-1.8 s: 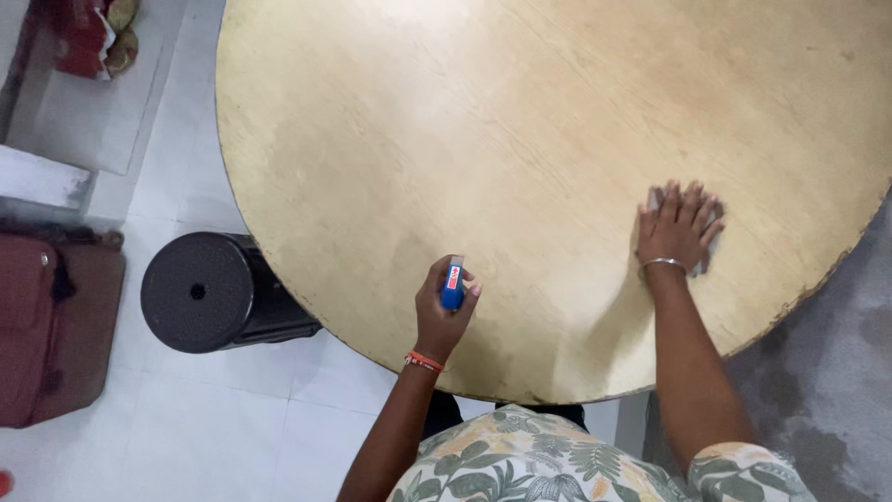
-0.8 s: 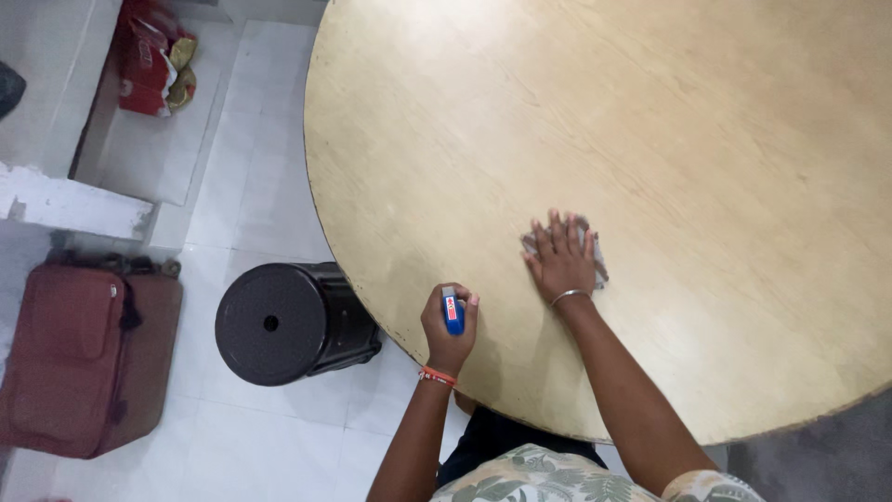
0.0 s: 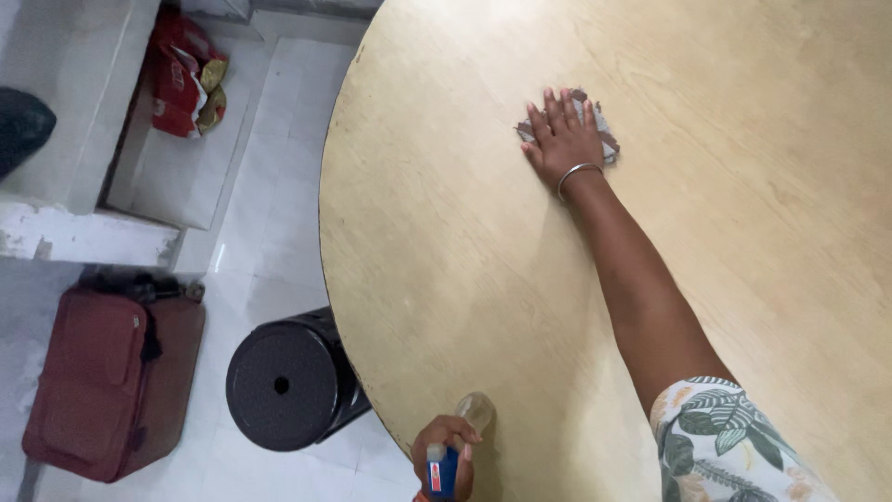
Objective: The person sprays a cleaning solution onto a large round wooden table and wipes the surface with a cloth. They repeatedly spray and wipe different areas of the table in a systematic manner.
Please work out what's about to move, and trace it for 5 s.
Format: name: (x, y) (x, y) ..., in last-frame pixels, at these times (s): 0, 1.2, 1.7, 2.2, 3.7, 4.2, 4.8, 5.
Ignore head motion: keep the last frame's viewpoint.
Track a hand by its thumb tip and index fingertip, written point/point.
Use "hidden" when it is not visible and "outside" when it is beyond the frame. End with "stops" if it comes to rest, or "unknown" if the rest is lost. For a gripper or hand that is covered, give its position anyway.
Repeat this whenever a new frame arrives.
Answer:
clear spray bottle with blue nozzle: (457, 441) (343, 373) (346, 357) (346, 358) (351, 354) (370, 352) (397, 345) (419, 347)
brown and grey striped cloth: (569, 131) (486, 368) (497, 149) (475, 180) (602, 260) (604, 230) (586, 235) (582, 232)
left hand: (466, 443)/(457, 443) (367, 357)/(362, 351) (357, 364)/(350, 360) (359, 359)/(349, 352) (366, 352)/(364, 334) (393, 348)/(385, 335) (414, 347)/(414, 325) (438, 348)/(439, 323)
right hand: (522, 148)/(530, 108) (448, 360)/(463, 324) (455, 151)/(471, 115) (432, 193)/(442, 155) (566, 239)/(601, 213) (567, 209)/(600, 181) (545, 220)/(576, 190) (542, 217)/(574, 187)

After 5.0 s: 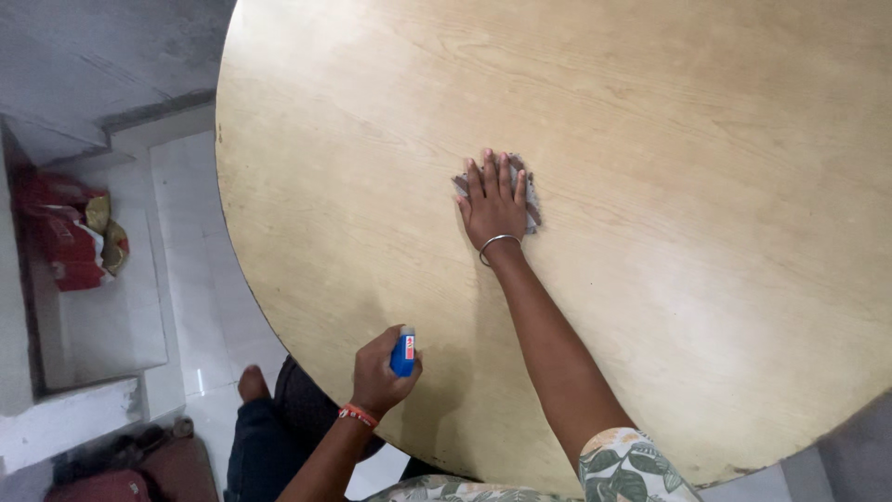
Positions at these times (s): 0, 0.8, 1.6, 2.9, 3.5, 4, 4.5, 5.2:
clear spray bottle with blue nozzle: (403, 358) (370, 251) (351, 234) (343, 174) (335, 186) (337, 189) (291, 150) (270, 119)
brown and grey striped cloth: (498, 194) (505, 193) (504, 196) (467, 242) (468, 242) (470, 241) (426, 235) (403, 71)
left hand: (419, 351)/(410, 330) (403, 228)/(399, 219) (374, 203)/(377, 186) (379, 138)/(376, 142) (374, 149)/(358, 160) (373, 161)/(378, 142) (312, 128)/(306, 111) (289, 106)/(283, 98)
right hand: (459, 197)/(473, 160) (474, 174)/(504, 147) (473, 177)/(504, 152) (436, 225)/(463, 200) (437, 223)/(464, 199) (438, 221)/(465, 198) (388, 231)/(404, 199) (362, 78)/(371, 44)

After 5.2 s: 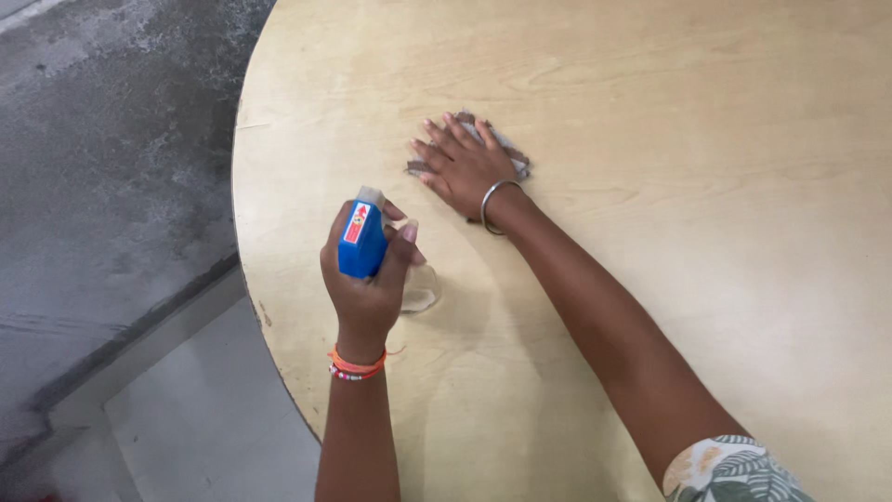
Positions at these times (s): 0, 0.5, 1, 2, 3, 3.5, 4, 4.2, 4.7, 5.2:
clear spray bottle with blue nozzle: (387, 259) (412, 254) (416, 240) (429, 240) (428, 238) (425, 241) (430, 234) stops
brown and grey striped cloth: (468, 153) (653, 100) (725, 208) (579, 233) (438, 144) (742, 13) outside (866, 205) (476, 115) (812, 97)
left hand: (411, 227)/(398, 220) (434, 218)/(422, 207) (438, 203)/(424, 190) (453, 202)/(441, 194) (453, 201)/(438, 199) (443, 211)/(436, 207) (451, 199)/(439, 197) stops
right hand: (423, 183)/(414, 145) (612, 87)/(620, 54) (663, 200)/(722, 162) (541, 268)/(553, 212) (417, 184)/(404, 128) (691, 14)/outside outside (793, 186)/(874, 167) (435, 147)/(451, 94) (753, 97)/(800, 65)

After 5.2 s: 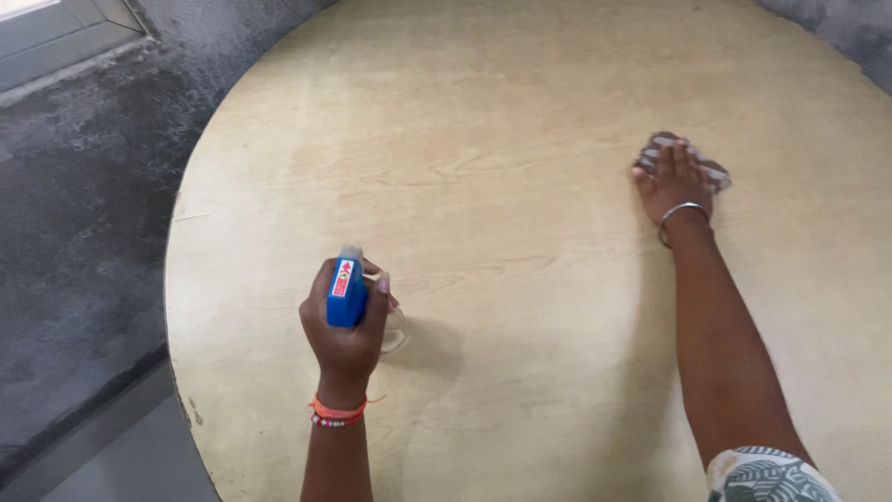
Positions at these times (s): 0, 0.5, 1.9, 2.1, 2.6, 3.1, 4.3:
clear spray bottle with blue nozzle: (365, 307) (367, 306) (367, 318) (365, 318) (358, 311) (358, 308) (352, 336)
brown and grey striped cloth: (680, 167) (720, 277) (475, 425) (492, 333) (809, 309) (474, 434) (473, 141)
left hand: (381, 274)/(372, 271) (379, 264)/(370, 259) (377, 277)/(371, 279) (375, 279)/(369, 281) (369, 268)/(361, 265) (364, 268)/(346, 239) (372, 310)/(364, 300)
right hand: (637, 169)/(668, 143) (660, 270)/(715, 246) (445, 473)/(433, 396) (457, 359)/(453, 303) (778, 285)/(828, 269) (428, 491)/(441, 394) (433, 147)/(457, 112)

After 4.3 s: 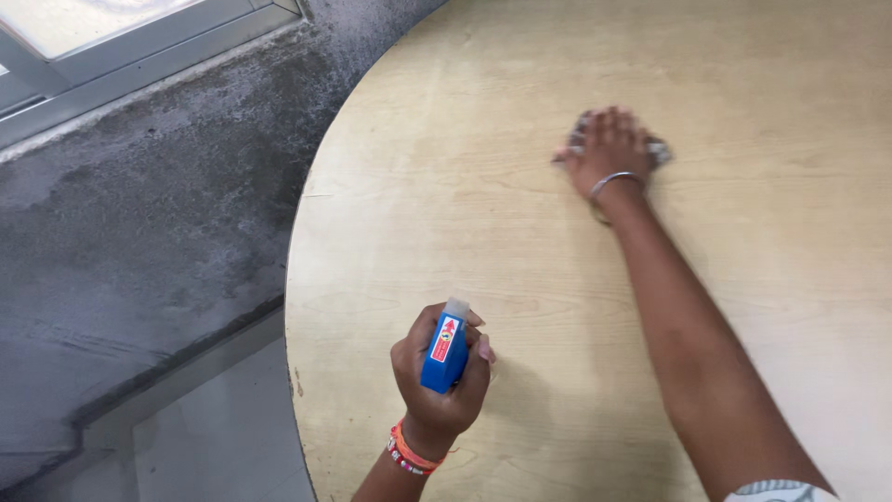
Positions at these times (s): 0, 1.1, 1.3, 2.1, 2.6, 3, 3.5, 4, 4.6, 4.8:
clear spray bottle with blue nozzle: (454, 357) outside outside (423, 478) outside (440, 495) (503, 469) (506, 475) (500, 473) (507, 481)
brown and grey striped cloth: (610, 145) (431, 483) (464, 358) (761, 369) outside outside outside (874, 407) (602, 357) (604, 374)
left hand: (479, 333)/(473, 320) (389, 483)/(384, 472) (401, 468)/(396, 455) (440, 438)/(432, 418) (443, 464)/(438, 459) (455, 452)/(450, 438) (529, 429)/(516, 410) (528, 438)/(516, 416) (511, 443)/(508, 433) (518, 448)/(508, 433)
right hand: (562, 148)/(598, 110) outside/(390, 490) (431, 398)/(424, 333) (692, 356)/(747, 312) outside/(526, 468) (863, 443)/outside outside/(573, 459) (797, 393)/(869, 351) (555, 395)/(564, 318) (554, 414)/(564, 332)

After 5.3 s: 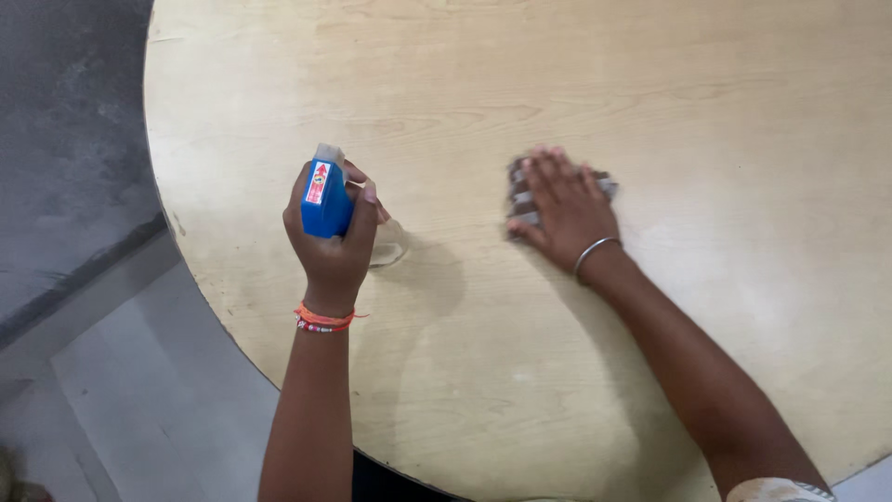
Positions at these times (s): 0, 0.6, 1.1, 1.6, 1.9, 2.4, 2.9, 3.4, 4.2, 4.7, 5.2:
clear spray bottle with blue nozzle: (351, 218) (345, 221) (338, 229) (346, 219) (364, 212) (373, 213) (380, 269) (373, 237) (448, 112) (437, 129) (410, 193)
brown and grey striped cloth: (559, 195) (708, 143) (654, 151) (837, 219) (666, 272) (778, 110) (328, 97) outside (625, 139) stops
left hand: (367, 183)/(358, 176) (353, 198)/(341, 185) (340, 200)/(330, 190) (358, 188)/(350, 179) (377, 181)/(370, 172) (387, 190)/(381, 182) (363, 274)/(370, 267) (393, 222)/(386, 212) (479, 84)/(462, 71) (476, 114)/(442, 132) (493, 159)/(450, 168)
right hand: (507, 223)/(528, 160) (654, 146)/(704, 104) (598, 164)/(636, 111) (795, 200)/(851, 175) (607, 283)/(651, 227) (724, 97)/(780, 66) (293, 125)/(293, 65) outside (573, 149)/(614, 102) (566, 150)/(604, 102) (568, 153)/(606, 105)

